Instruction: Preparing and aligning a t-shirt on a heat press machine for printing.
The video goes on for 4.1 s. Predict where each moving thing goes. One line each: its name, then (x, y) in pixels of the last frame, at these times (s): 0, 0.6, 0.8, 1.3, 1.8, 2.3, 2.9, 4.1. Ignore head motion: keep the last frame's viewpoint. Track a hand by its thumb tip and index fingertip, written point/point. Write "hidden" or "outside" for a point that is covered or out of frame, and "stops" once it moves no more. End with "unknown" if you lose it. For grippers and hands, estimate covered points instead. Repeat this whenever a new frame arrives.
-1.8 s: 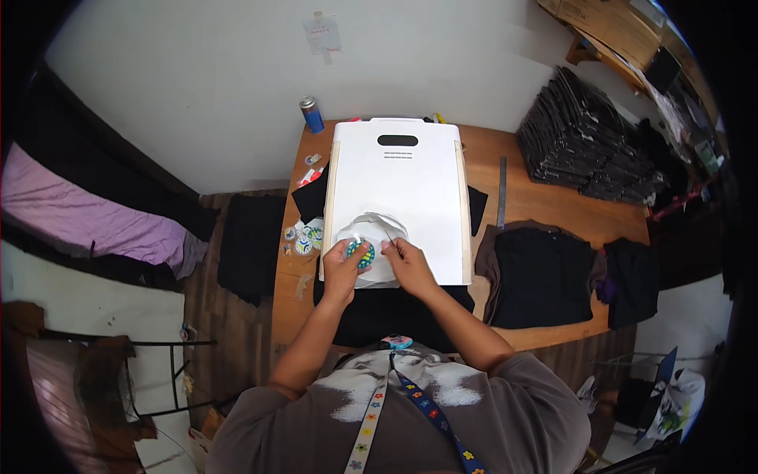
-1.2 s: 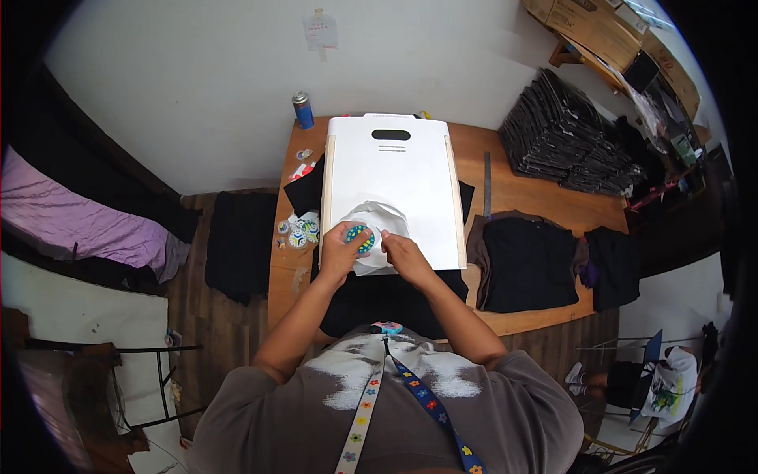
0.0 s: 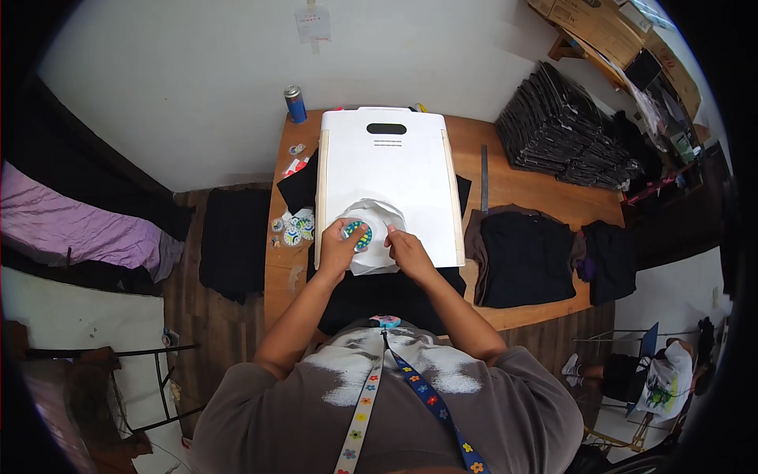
round teal and yellow patterned patch: (356, 235) (357, 232) (358, 232) (356, 237) (356, 242) (342, 233) (324, 241) (329, 241)
small black thread snips: (388, 231) (392, 235) (395, 234) (401, 236) (415, 298) (446, 355) (500, 396) hidden
left hand: (367, 227)/(363, 223) (368, 227)/(363, 222) (369, 228)/(362, 223) (360, 230)/(354, 223) (361, 238)/(352, 224) (341, 226)/(339, 224) (329, 238)/(319, 237) (329, 246)/(318, 241)
right hand: (391, 227)/(387, 249) (378, 232)/(378, 242) (377, 236)/(380, 242) (383, 236)/(385, 241) (402, 333)/(401, 325) (453, 397)/(432, 394) (503, 421)/(476, 417) (416, 388)/(400, 369)

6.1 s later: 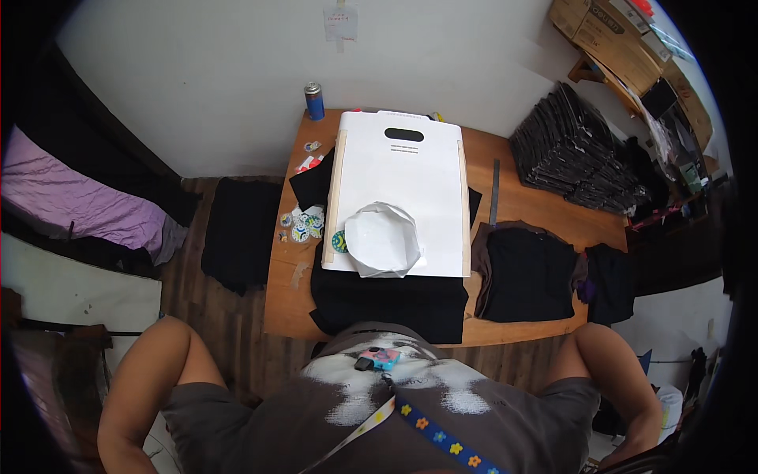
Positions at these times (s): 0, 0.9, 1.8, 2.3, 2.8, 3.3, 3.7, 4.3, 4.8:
small black thread snips: hidden (459, 349) (478, 291) (467, 285) (465, 285) (460, 281) (460, 274) (447, 279) (443, 256)
left hand: outside (356, 364)/(380, 332) outside/(145, 470) outside outside outside outside outside (333, 252)/(334, 257)

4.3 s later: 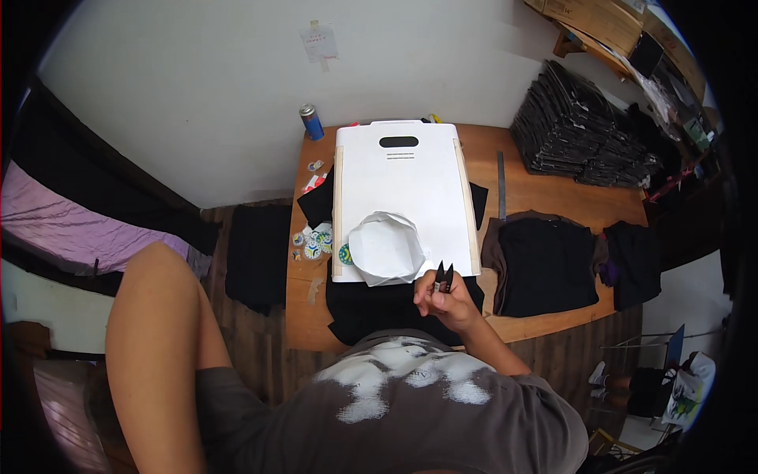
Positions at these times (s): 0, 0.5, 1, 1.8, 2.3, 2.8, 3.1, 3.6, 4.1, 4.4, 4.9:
round teal and yellow patterned patch: (347, 254) (347, 254) (349, 253) (360, 261) (369, 247) (370, 252) (371, 252) (372, 249) (375, 247) stops
small black thread snips: (443, 280) (448, 257) (432, 237) (413, 254) (409, 244) (395, 249) (392, 247) (395, 245) (399, 244) stops
left hand: outside (333, 265)/(335, 270) (346, 251)/(333, 249) (365, 255)/(370, 250) (374, 245)/(376, 241) (374, 249)/(376, 246) (376, 249)/(377, 248) (377, 245)/(379, 245) (380, 247)/(379, 242) (379, 247)/(383, 246) (381, 244)/(385, 244)
right hand: (434, 297)/(418, 299) (427, 257)/(432, 260) (422, 245)/(433, 246) (388, 261)/(390, 255) (404, 246)/(398, 259) (400, 246)/(394, 268) (395, 246)/(393, 268) (398, 242)/(397, 265) stops

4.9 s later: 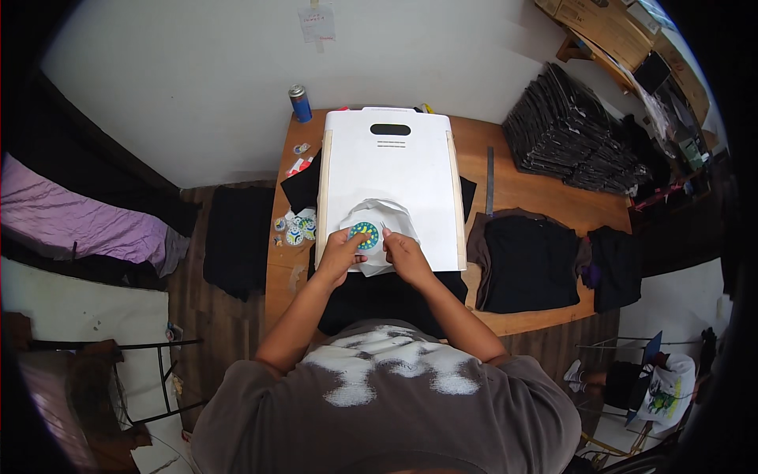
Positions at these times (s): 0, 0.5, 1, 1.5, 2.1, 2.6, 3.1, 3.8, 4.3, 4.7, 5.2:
round teal and yellow patterned patch: (364, 236) (364, 238) (361, 236) (364, 238) (362, 237) (364, 238) (362, 237) (346, 245) (359, 234) (358, 238) (357, 243)
small black thread snips: (385, 230) (384, 231) (385, 233) (383, 232) (385, 232) (385, 232) (386, 234) (424, 257) (438, 444) (402, 446) hidden
left hand: (367, 234)/(372, 234) (367, 236)/(372, 234) (365, 235)/(370, 234) (368, 237)/(372, 236) (366, 236)/(371, 236) (369, 238)/(373, 237) (368, 237)/(370, 237) (353, 248)/(353, 248) (367, 238)/(367, 235) (366, 241)/(365, 242) (366, 245)/(366, 245)
right hand: (386, 231)/(385, 254) (385, 230)/(386, 254) (388, 231)/(388, 254) (386, 231)/(386, 255) (388, 232)/(389, 255) (387, 231)/(389, 254) (387, 235)/(390, 257) (401, 266)/(403, 272) outside outside outside

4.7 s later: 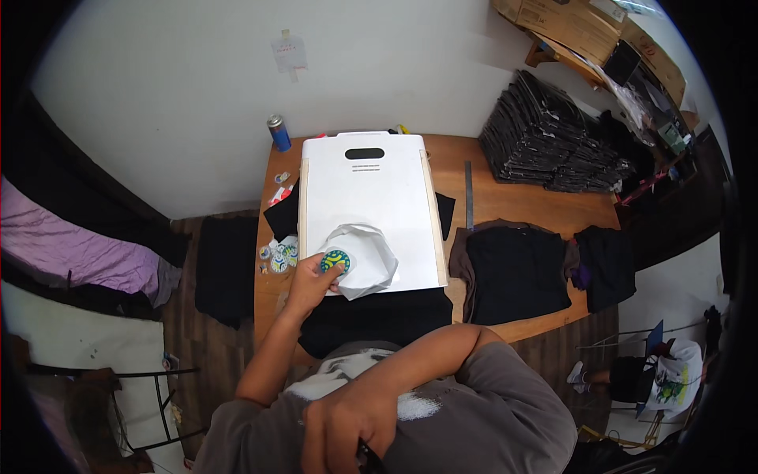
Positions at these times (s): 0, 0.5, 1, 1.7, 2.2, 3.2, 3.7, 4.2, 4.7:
small black thread snips: (368, 456) hidden hidden (357, 265) (354, 260) stops
right hand: outside outside (473, 356)/(438, 369) (359, 263)/(353, 281) (356, 259)/(355, 277) (359, 256)/(359, 276) stops

